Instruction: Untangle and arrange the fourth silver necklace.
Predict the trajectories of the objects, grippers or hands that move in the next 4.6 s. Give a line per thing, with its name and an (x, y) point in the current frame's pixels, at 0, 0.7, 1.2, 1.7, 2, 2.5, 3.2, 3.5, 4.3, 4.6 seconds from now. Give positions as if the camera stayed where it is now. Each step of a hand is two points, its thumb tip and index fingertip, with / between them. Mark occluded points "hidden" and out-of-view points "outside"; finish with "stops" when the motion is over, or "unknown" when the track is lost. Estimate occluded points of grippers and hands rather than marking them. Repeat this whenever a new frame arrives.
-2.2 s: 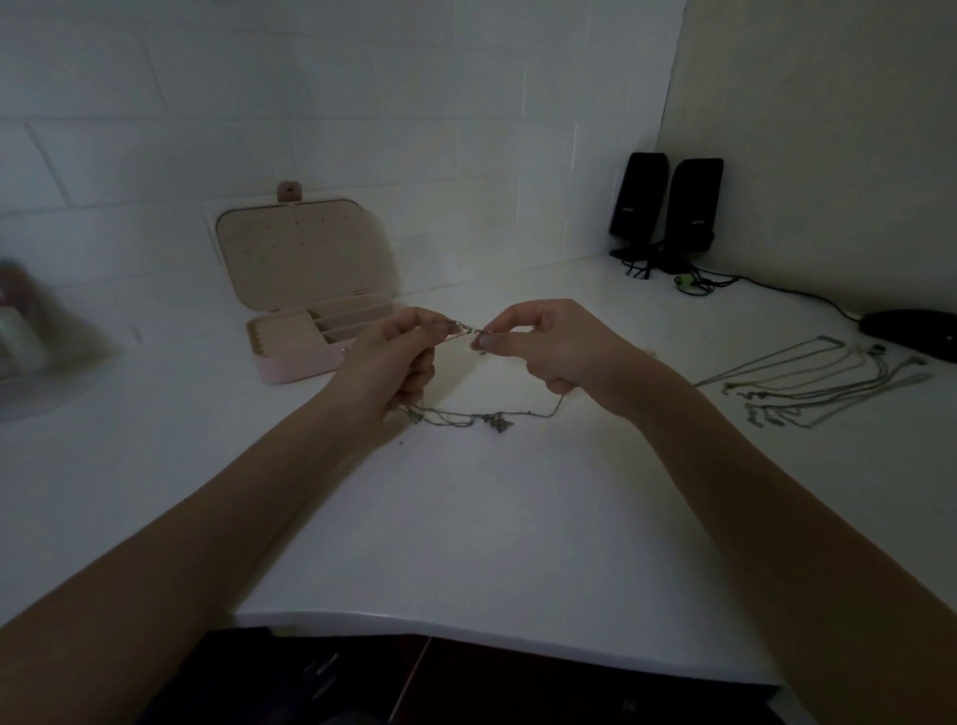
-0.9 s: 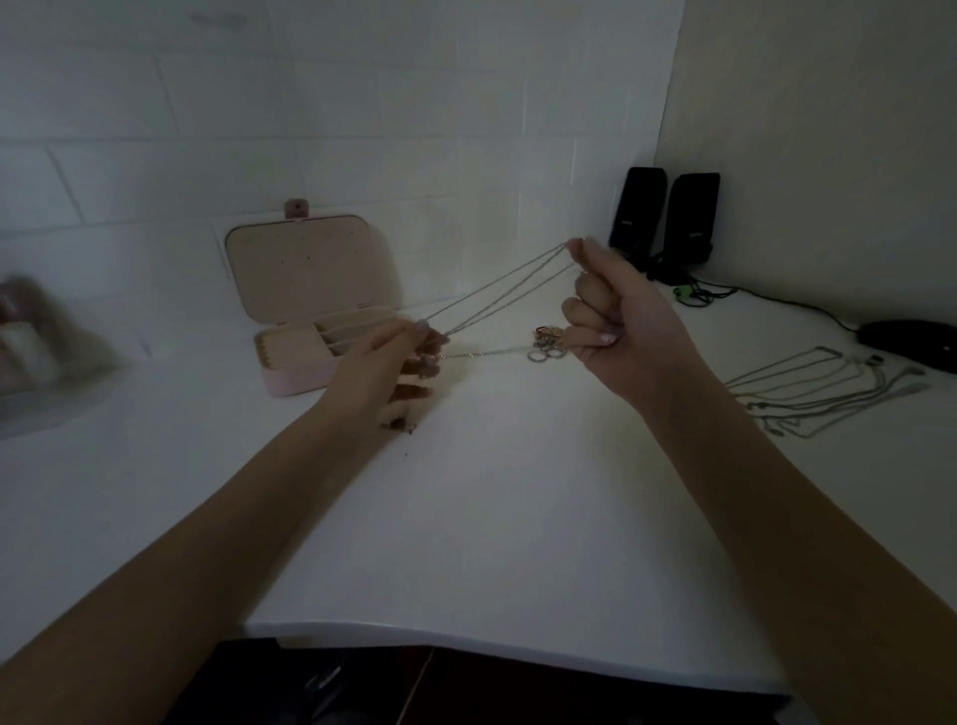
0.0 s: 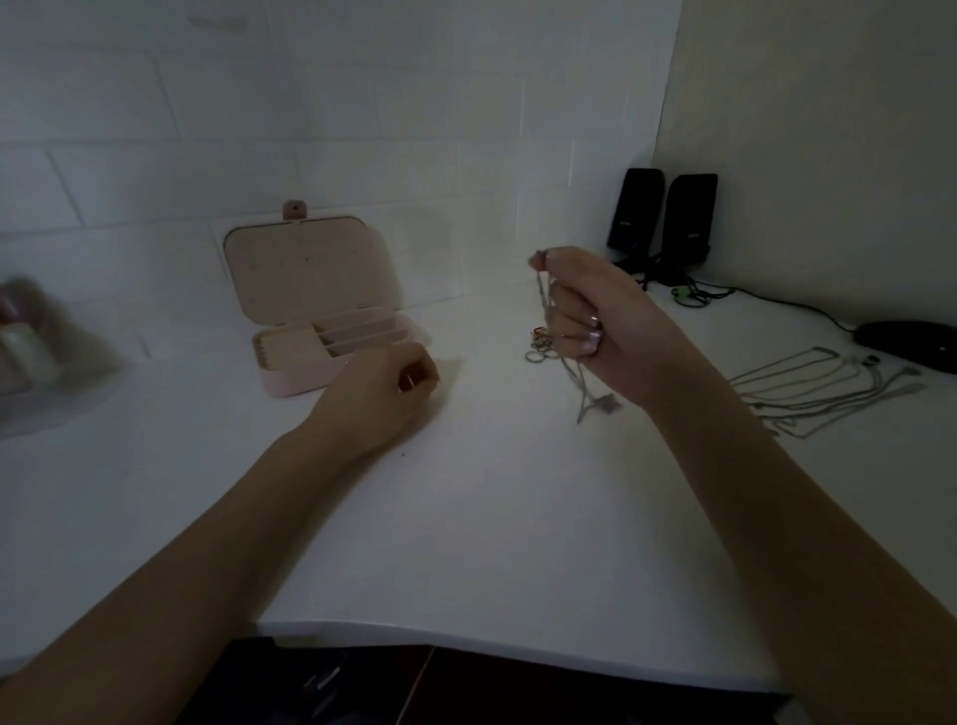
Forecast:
thin silver necklace: hidden (422, 400) (404, 408) (411, 412) (418, 409) (430, 335) (399, 403) (427, 398) (490, 319) (492, 320)
tangled silver necklace bunch: (576, 374) (490, 430) stops
left hand: (431, 377)/(434, 383) (411, 426)/(417, 404) (418, 339)/(402, 348) (443, 335)/(438, 339) (434, 328)/(426, 329) (381, 302)/(376, 306) (409, 309)/(401, 313) (444, 335)/(437, 344) (444, 359)/(443, 354) (440, 364)/(442, 364)
right hand: (543, 261)/(530, 269) (477, 369)/(493, 381) (475, 360)/(479, 364) (431, 369)/(435, 359) (439, 375)/(439, 373) (488, 351)/(489, 353) (466, 353)/(468, 314) (447, 362)/(440, 336) (556, 261)/(555, 262) (567, 260)/(563, 261)

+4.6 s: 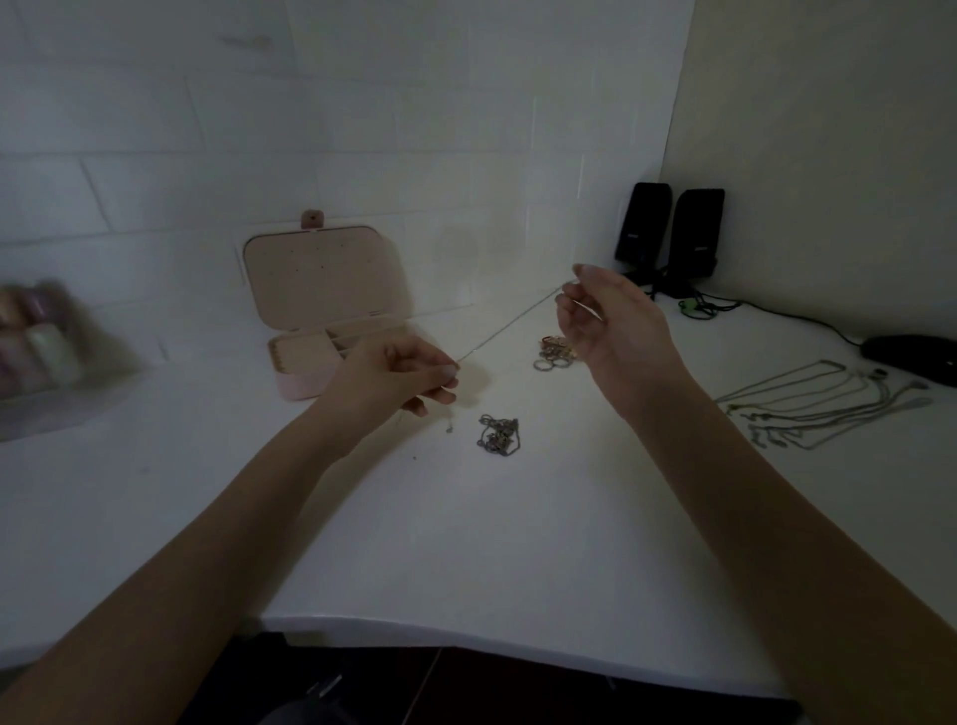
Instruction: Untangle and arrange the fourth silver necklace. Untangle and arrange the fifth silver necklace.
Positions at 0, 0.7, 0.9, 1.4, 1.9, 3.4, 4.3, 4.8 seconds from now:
thin silver necklace: (504, 327) (537, 356) (645, 344) (925, 455) (899, 434) stops
tangled silver necklace bunch: (498, 435) (498, 435) (498, 435) (498, 435) (498, 435) (546, 411) (526, 380) (472, 396)
left hand: (452, 370)/(453, 370) (464, 376)/(475, 389) (534, 377)/(545, 379) (829, 453)/(837, 446) (801, 527)/(826, 501) (540, 402)/(533, 402) (466, 311)/(479, 322) (431, 284)/(456, 280)
right hand: (577, 271)/(573, 271) (649, 300)/(652, 297) (768, 296)/(775, 290) outside outside (545, 379)/(548, 387) (563, 332)/(561, 353) (558, 338)/(593, 407)

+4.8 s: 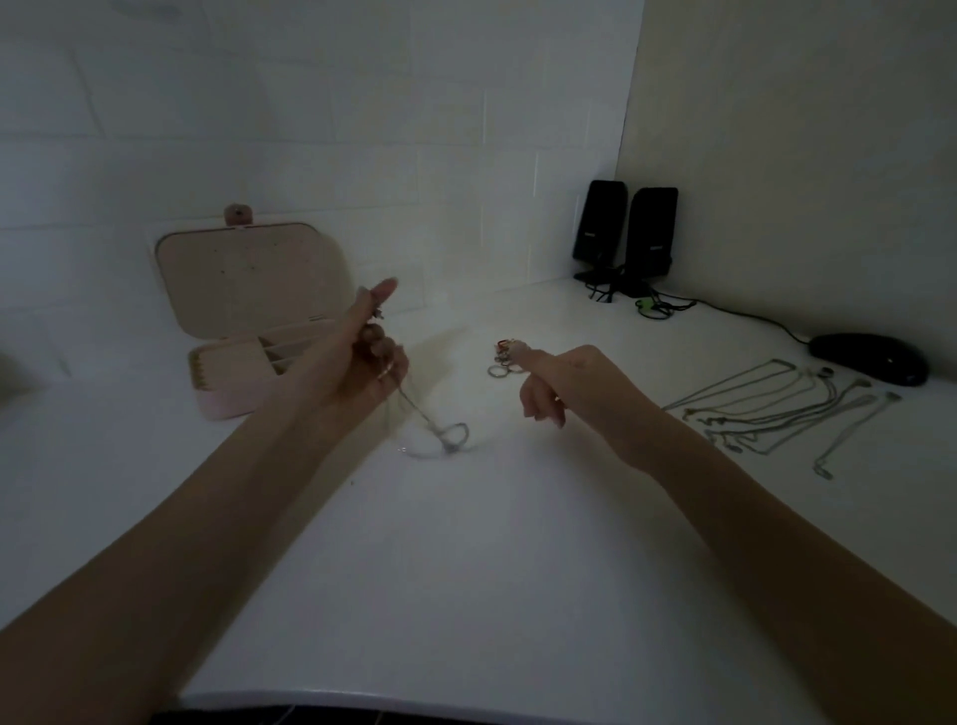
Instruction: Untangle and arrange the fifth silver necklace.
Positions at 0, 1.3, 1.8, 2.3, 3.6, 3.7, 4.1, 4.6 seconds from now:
tangled silver necklace bunch: (419, 410) (473, 410) (503, 415) (500, 411) (497, 399) (500, 405) (499, 405) (503, 396)
left hand: (371, 287)/(398, 283) (464, 369)/(476, 354) (505, 396)/(513, 398) (497, 398)/(501, 407) (491, 396)/(495, 399) (491, 395)/(492, 395) (508, 391)/(510, 375) (524, 405)/(512, 387)
right hand: (509, 345)/(547, 419) (514, 372)/(508, 350) (506, 367)/(488, 343) (510, 362)/(500, 321) (527, 335)/(519, 311) (523, 341)/(512, 315) (512, 347)/(507, 316) (510, 350)/(507, 318)

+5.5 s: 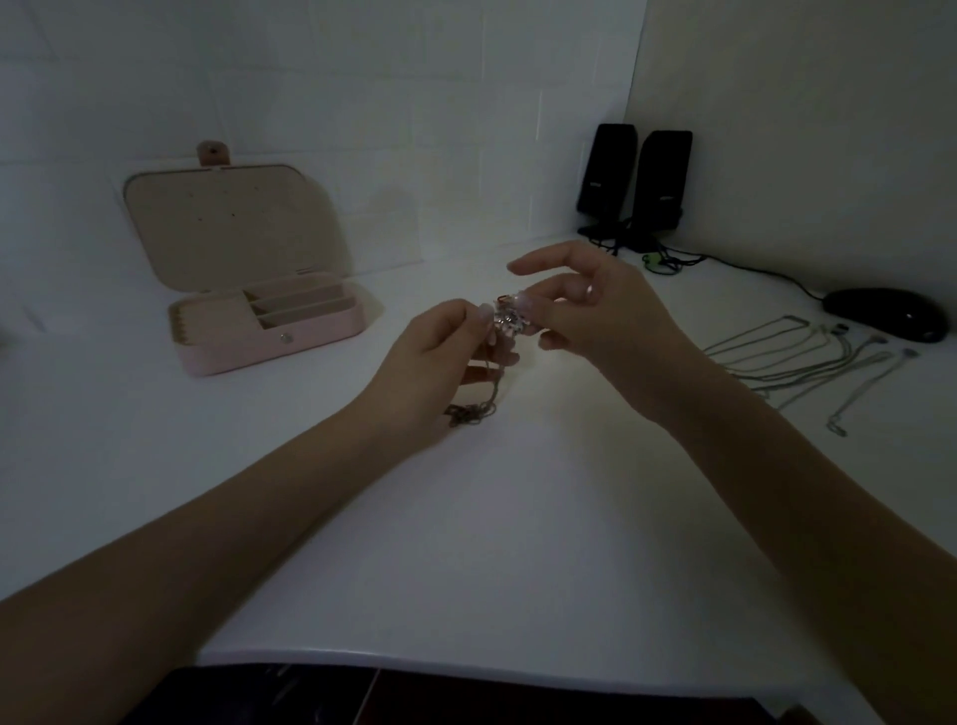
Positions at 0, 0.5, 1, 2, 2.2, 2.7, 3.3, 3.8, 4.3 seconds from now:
left hand: (487, 306)/(496, 339) (506, 306)/(506, 334) (471, 293)/(478, 314) (510, 313)/(496, 324) (492, 305)/(494, 325) (502, 306)/(503, 323) (483, 309)/(483, 331) (484, 311)/(486, 325) (483, 311)/(489, 323)
right hand: (515, 299)/(511, 273) (518, 294)/(520, 271) (509, 329)/(482, 298) (502, 291)/(499, 353) (510, 282)/(519, 346) (503, 290)/(508, 333) (508, 305)/(525, 323) (510, 289)/(511, 318) (510, 283)/(508, 309)

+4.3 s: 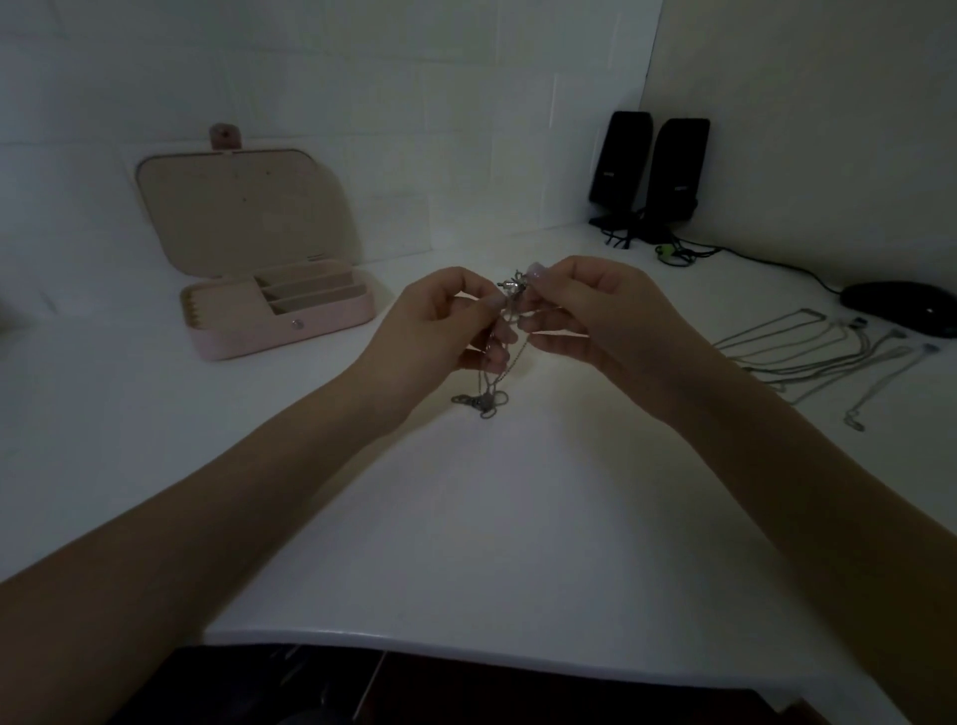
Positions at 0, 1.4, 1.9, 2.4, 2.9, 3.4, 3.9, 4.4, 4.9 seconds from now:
tangled silver necklace bunch: (499, 345) (484, 342) (484, 308) (460, 336) (471, 317) (486, 379) (505, 376) (493, 369) (482, 352)
left hand: (496, 299)/(502, 311) (472, 293)/(470, 263) (432, 255)/(417, 231) (447, 263)/(445, 236) (431, 260)/(419, 240) (464, 338)/(484, 341) (517, 354)/(501, 361) (478, 335)/(472, 335) (459, 261)/(449, 302)
right hand: (525, 270)/(522, 297) (526, 308)/(506, 300) (518, 314)/(510, 352) (522, 309)/(511, 310) (517, 352)/(503, 364) (502, 376)/(484, 355) (502, 345)/(497, 319) (509, 309)/(487, 314) (537, 256)/(516, 276)

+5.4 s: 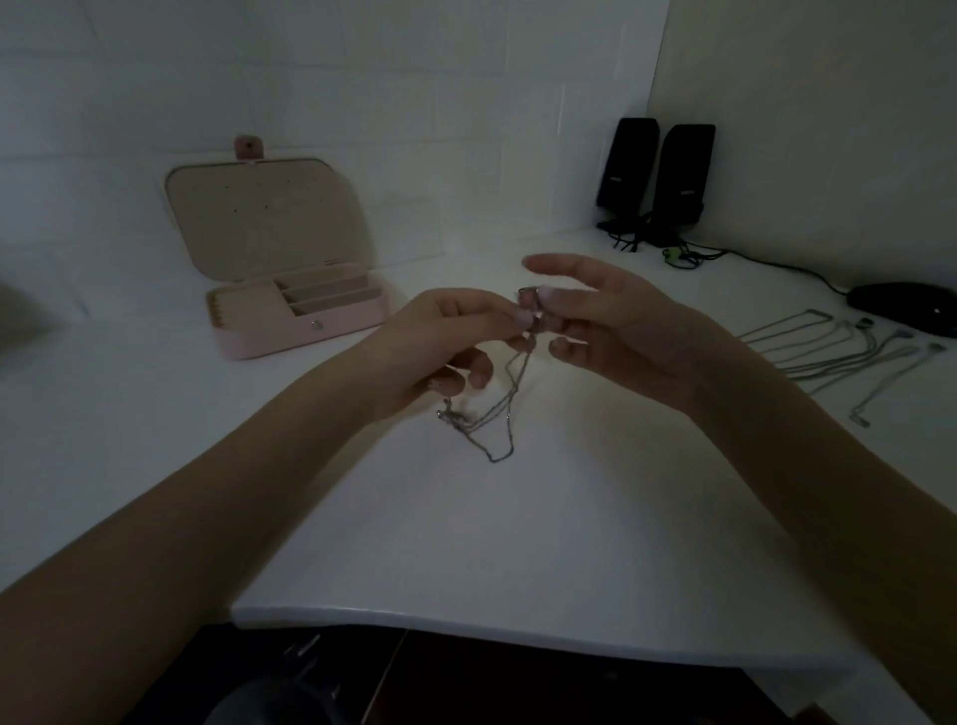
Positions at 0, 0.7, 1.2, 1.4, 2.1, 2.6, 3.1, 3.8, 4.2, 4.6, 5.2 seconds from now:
tangled silver necklace bunch: (502, 395) (501, 377) (520, 366) (512, 360) (511, 347) (526, 334) (494, 354) (509, 335) (513, 350) (528, 361) (524, 357)
left hand: (528, 321)/(534, 332) (503, 321)/(506, 337) (504, 318)/(494, 324) (520, 332)/(461, 313) (512, 316)/(513, 330) (510, 293)/(498, 335) (501, 285)/(465, 316) (523, 341)/(461, 335) (510, 328)/(504, 332) (523, 327)/(530, 339) (505, 324)/(517, 342)
right hand: (535, 297)/(515, 267) (524, 320)/(500, 297) (531, 284)/(504, 290) (535, 306)/(507, 293) (543, 281)/(524, 267) (571, 264)/(535, 246) (525, 349)/(512, 348) (536, 292)/(531, 274) (533, 305)/(532, 268) (526, 307)/(531, 259) (540, 315)/(530, 246)

